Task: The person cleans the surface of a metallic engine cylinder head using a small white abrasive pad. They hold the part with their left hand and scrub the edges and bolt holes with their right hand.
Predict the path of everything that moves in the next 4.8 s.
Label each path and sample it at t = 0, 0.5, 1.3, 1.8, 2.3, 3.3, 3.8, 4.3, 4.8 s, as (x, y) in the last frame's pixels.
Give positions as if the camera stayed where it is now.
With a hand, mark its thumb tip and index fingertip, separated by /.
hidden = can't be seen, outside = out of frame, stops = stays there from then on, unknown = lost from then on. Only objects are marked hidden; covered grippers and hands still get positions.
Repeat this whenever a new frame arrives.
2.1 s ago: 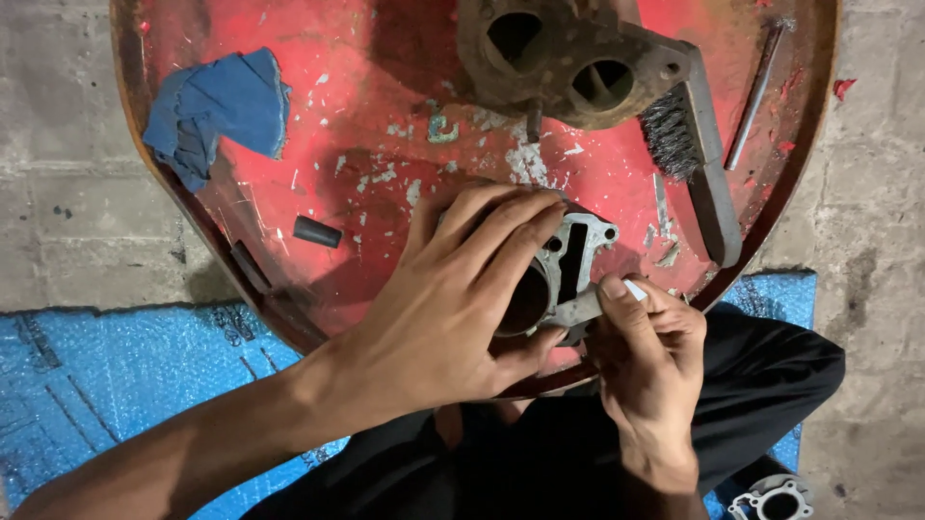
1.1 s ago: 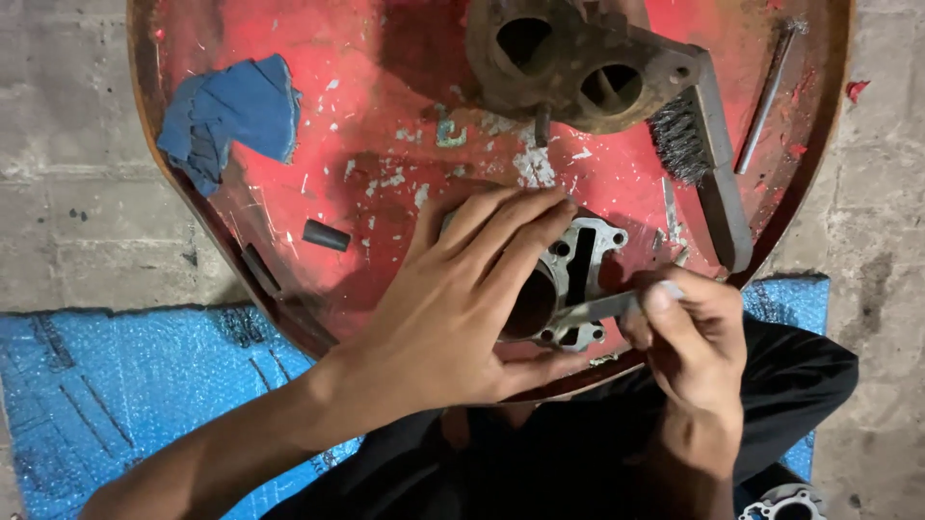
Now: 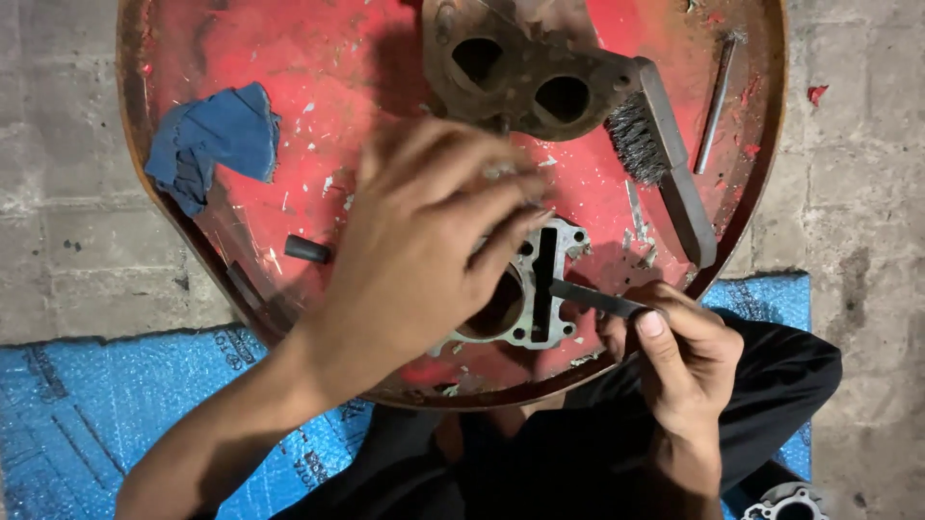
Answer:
flat metal scraper blade: (601, 300) (617, 307) (560, 348) (550, 350) (555, 353) (560, 348) (565, 344) (570, 336) (571, 334)
left hand: (541, 215)/(543, 187) (589, 313)/(574, 314) (535, 370)/(541, 218) (522, 358)/(533, 211) (524, 351)/(532, 211) (515, 347)/(564, 192) (541, 356)/(554, 214) (535, 349)/(555, 218) (531, 345)/(549, 221)
right hand: (640, 314)/(621, 332) (624, 315)/(609, 293) (590, 344)/(590, 361) (581, 351)/(572, 382) (585, 354)/(587, 392) (592, 345)/(590, 381) (599, 344)/(594, 370) (603, 329)/(600, 356) (605, 324)/(599, 357)

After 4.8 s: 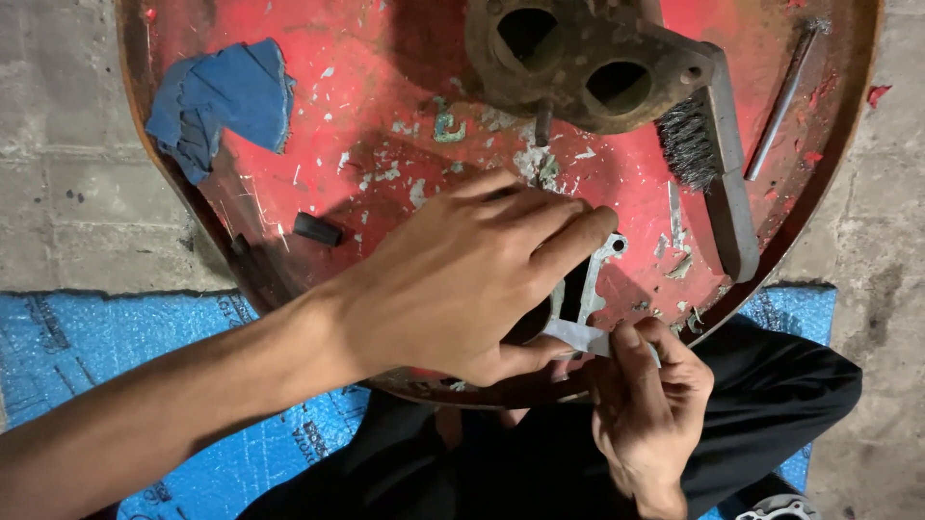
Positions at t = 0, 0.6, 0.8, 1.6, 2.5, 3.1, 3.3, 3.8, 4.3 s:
flat metal scraper blade: (596, 341) (598, 335) (595, 346) (604, 332) (604, 323) (608, 310) (610, 306) (612, 298) (612, 289)
silver engine cylinder block: (558, 292) (563, 295) (580, 297) (576, 291) (575, 287) (572, 288) (572, 285) (569, 287) (566, 290)
left hand: (556, 353)/(595, 223) (564, 357)/(601, 231) (571, 359)/(599, 225) (580, 348)/(601, 231) (581, 334)/(596, 230) (590, 321)/(600, 232) (588, 319)/(602, 229) (590, 309)/(601, 232) (587, 303)/(598, 243)
right hand: (633, 335)/(624, 369) (635, 331)/(637, 371) (630, 335)/(626, 366) (637, 322)/(638, 361) (635, 309)/(640, 352) (639, 299)/(638, 335) (640, 290)/(639, 333) (635, 280)/(638, 316) (639, 271)/(633, 303)

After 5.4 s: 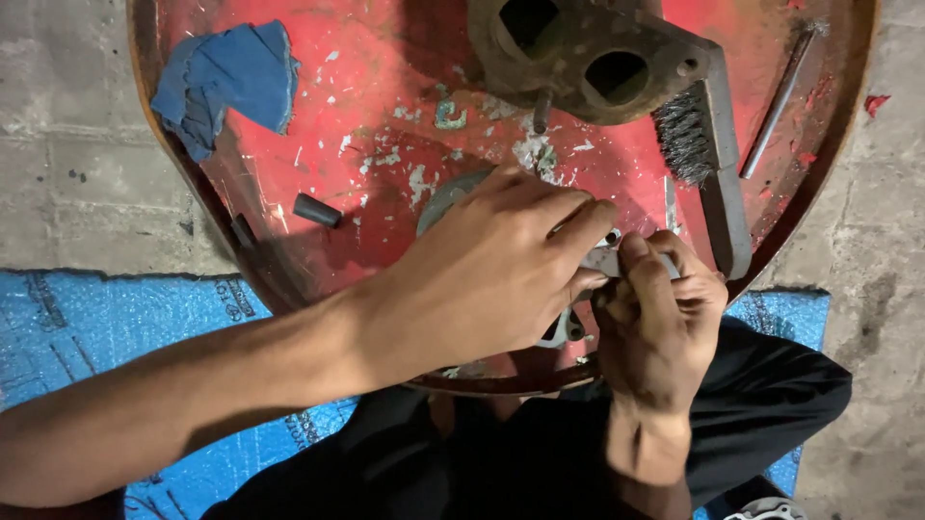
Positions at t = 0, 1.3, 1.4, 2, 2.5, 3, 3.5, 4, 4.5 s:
flat metal scraper blade: (614, 261) (609, 261) (611, 261) (618, 255) (619, 258) (664, 272) (644, 269) (606, 247) (602, 243)
silver engine cylinder block: (561, 295) (557, 296) (556, 297) (557, 299) (559, 290) (534, 283) (534, 283) (514, 267) (513, 265)
left hand: (591, 273)/(597, 228) (585, 277)/(582, 230) (585, 272)/(580, 232) (588, 263)/(588, 232) (619, 306)/(632, 203) (554, 272)/(534, 234) (550, 197)/(531, 186) (563, 359)/(570, 173) (560, 318)/(554, 155)
right hand: (641, 247)/(639, 276) (635, 248)/(643, 288) (636, 249)/(639, 287) (639, 237)/(643, 273) (644, 248)/(639, 269) (694, 296)/(706, 264) (659, 285)/(692, 257) (606, 270)/(628, 233) (603, 264)/(617, 232)

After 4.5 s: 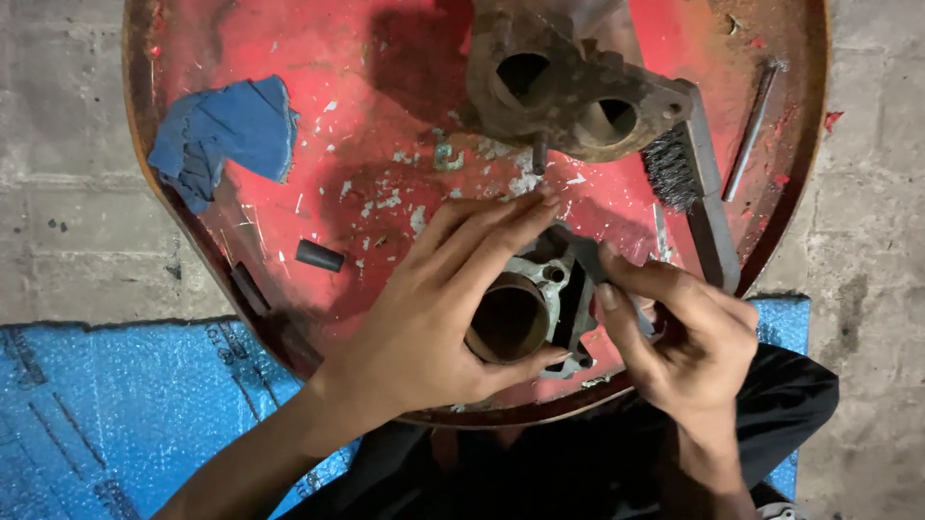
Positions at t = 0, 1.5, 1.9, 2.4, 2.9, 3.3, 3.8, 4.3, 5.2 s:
flat metal scraper blade: (600, 274) (625, 265) (607, 268) (604, 274) (602, 279) (598, 264) (601, 282) (632, 273) (610, 301)
silver engine cylinder block: (522, 305) (527, 301) (528, 303) (527, 303) (533, 302) (536, 300) (537, 300) (538, 308) (530, 322)
left hand: (568, 352)/(556, 206) (570, 341)/(539, 195) (569, 339)/(538, 197) (568, 343)/(542, 199) (571, 342)/(544, 201) (573, 342)/(546, 201) (576, 338)/(544, 197) (607, 383)/(557, 218) (564, 288)/(568, 278)
right hand: (602, 293)/(614, 264) (647, 289)/(656, 272) (614, 286)/(617, 254) (621, 286)/(619, 259) (620, 298)/(617, 266) (609, 275)/(609, 251) (619, 304)/(612, 270) (650, 302)/(661, 271) (619, 331)/(633, 297)

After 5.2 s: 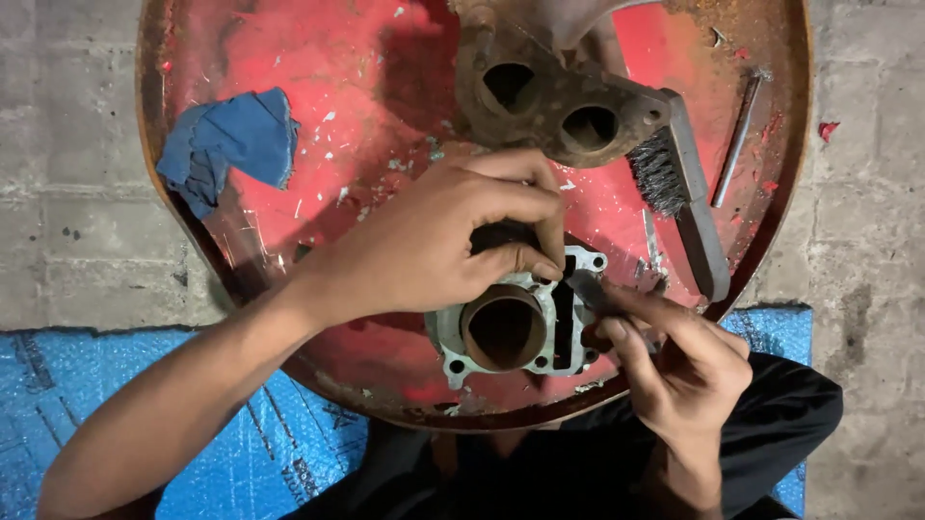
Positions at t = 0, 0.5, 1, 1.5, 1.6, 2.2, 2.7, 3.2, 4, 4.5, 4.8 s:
flat metal scraper blade: (596, 295) (584, 299) (614, 290) (605, 326) (628, 310) (602, 325) (559, 366) (559, 362) (550, 353) (558, 341) (553, 357)
silver engine cylinder block: (512, 311) (512, 311) (509, 303) (511, 308) (511, 308) (506, 299) (499, 293) (495, 297) (488, 299) stops
left hand: (545, 276)/(548, 266) (504, 206)/(520, 199) (547, 394)/(505, 249) (539, 309)/(529, 314) (492, 293)/(508, 286) (511, 370)/(493, 237) (523, 374)/(426, 215) (518, 364)/(440, 231) (519, 365)/(436, 233) (527, 387)/(434, 243) (588, 466)/(620, 452)
right hand: (605, 323)/(617, 290) (603, 299)/(617, 297) (629, 297)/(643, 287) (620, 332)/(632, 328) (638, 327)/(645, 319) (622, 337)/(641, 332) (575, 389)/(571, 358) (571, 379)/(569, 363) (572, 365)/(561, 350) (579, 351)/(571, 344) (581, 367)/(568, 355)

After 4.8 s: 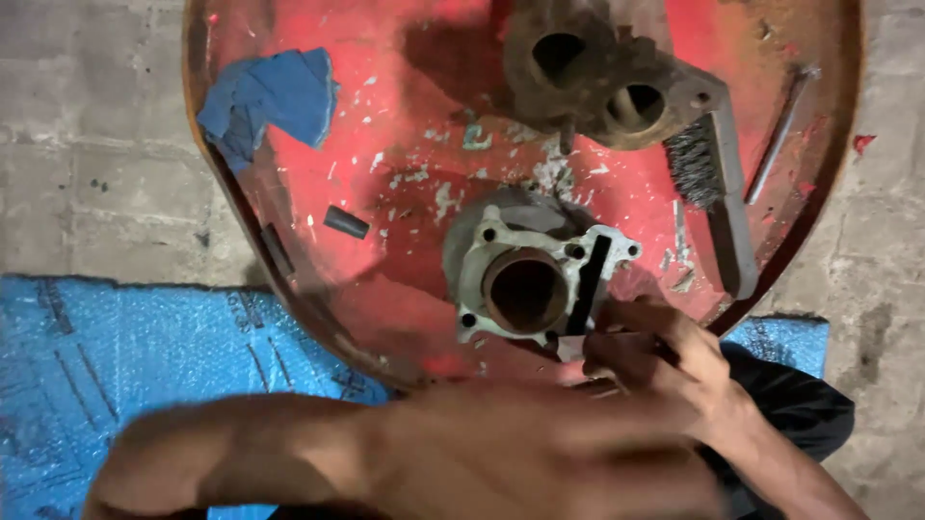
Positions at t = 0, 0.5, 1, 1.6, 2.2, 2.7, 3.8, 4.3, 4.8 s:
flat metal scraper blade: (578, 347) (588, 345) (580, 347) (577, 344) (576, 339) (581, 319) (582, 318) (613, 298) (610, 304)
left hand: (611, 457)/(647, 446) (520, 358)/(522, 270) (553, 350)/(521, 219) (572, 369)/(518, 222) (576, 362)/(522, 221) (570, 339)/(522, 221) (578, 333)/(571, 223) (547, 332)/(612, 274) (543, 344)/(592, 288)
right hand: (605, 359)/(595, 346) (605, 362)/(591, 345) (599, 355)/(585, 347) (600, 355)/(583, 341) (598, 352)/(586, 337) (594, 324)/(592, 317) (596, 324)/(595, 311) (609, 311)/(628, 294) (596, 312)/(613, 301)

